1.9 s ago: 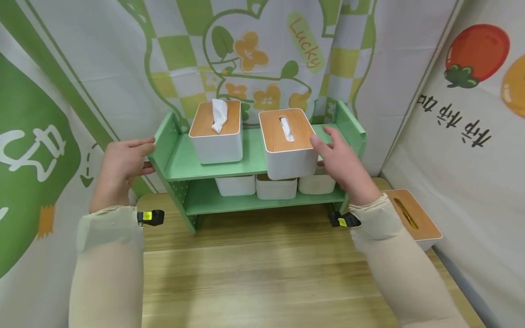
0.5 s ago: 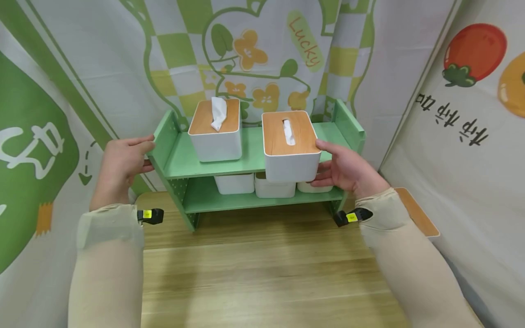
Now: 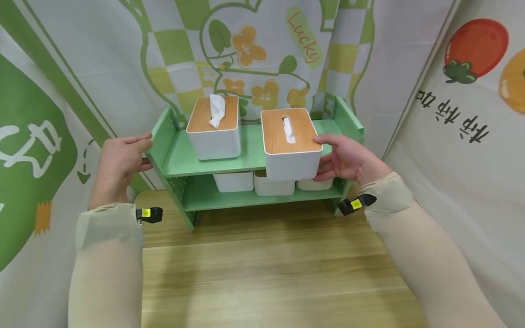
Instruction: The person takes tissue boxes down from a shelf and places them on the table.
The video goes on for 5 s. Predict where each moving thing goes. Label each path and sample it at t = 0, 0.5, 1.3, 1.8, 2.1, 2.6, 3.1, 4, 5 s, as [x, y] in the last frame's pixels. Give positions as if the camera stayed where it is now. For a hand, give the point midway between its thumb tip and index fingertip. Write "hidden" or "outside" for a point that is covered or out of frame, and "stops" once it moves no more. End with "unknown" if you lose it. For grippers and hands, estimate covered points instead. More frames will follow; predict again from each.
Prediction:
white tissue box with wooden lid and small tissue: [290, 143] [306, 159] [334, 221] [348, 235] [352, 236] [360, 236] [364, 235] [368, 232] [367, 232]
right hand: [306, 138] [321, 156] [348, 217] [360, 233] [364, 234] [369, 239] [376, 235] [346, 242] [335, 215]

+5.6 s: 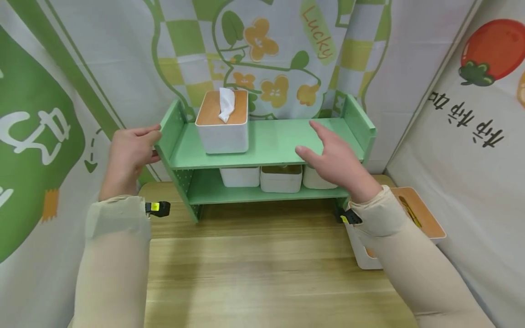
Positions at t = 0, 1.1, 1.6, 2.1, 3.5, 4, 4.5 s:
white tissue box with wooden lid and large tissue: [223, 120] [223, 121] [226, 123] [229, 128] [262, 134] [281, 135] [281, 136]
right hand: [295, 134] [231, 134] [229, 132] [228, 134] [250, 145] [270, 145] [275, 147]

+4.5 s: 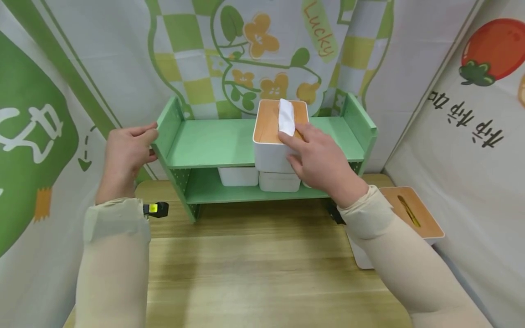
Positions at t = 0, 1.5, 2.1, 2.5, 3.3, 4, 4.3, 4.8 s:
white tissue box with wooden lid and large tissue: [281, 135] [287, 139] [289, 140] [291, 142] [290, 162] [292, 185] [296, 189] [295, 202]
right hand: [275, 146] [302, 141] [302, 138] [304, 139] [306, 158] [308, 179] [310, 183] [309, 196]

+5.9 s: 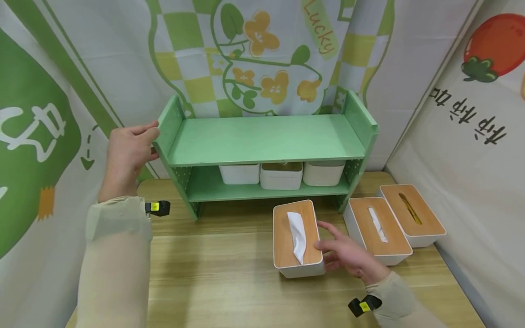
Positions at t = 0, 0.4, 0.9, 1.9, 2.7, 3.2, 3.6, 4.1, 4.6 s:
white tissue box with wooden lid and large tissue: [297, 239] [302, 240] [310, 239] [311, 238] [325, 235] [336, 235] stops
right hand: [308, 230] [312, 233] [317, 233] [286, 250] [299, 247] [310, 245] [313, 245] [336, 200] [371, 136]

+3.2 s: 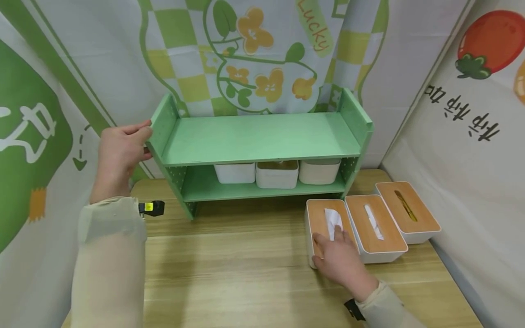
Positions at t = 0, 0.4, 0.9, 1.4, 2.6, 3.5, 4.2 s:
right hand: [306, 243] [309, 244] [332, 198] [366, 134] [357, 121] [360, 124] [355, 119]

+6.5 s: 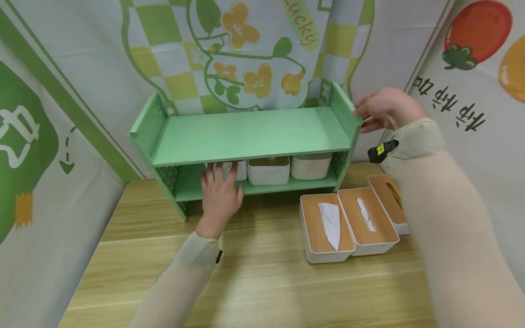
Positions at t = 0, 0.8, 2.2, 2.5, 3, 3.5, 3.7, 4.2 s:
white tissue box with wooden lid and empty slot: [226, 171] [225, 174] [224, 178] [223, 179] [223, 181] stops
left hand: [231, 174] [230, 179] [234, 188] [236, 188] [236, 192] [197, 181] [198, 181] [197, 186]

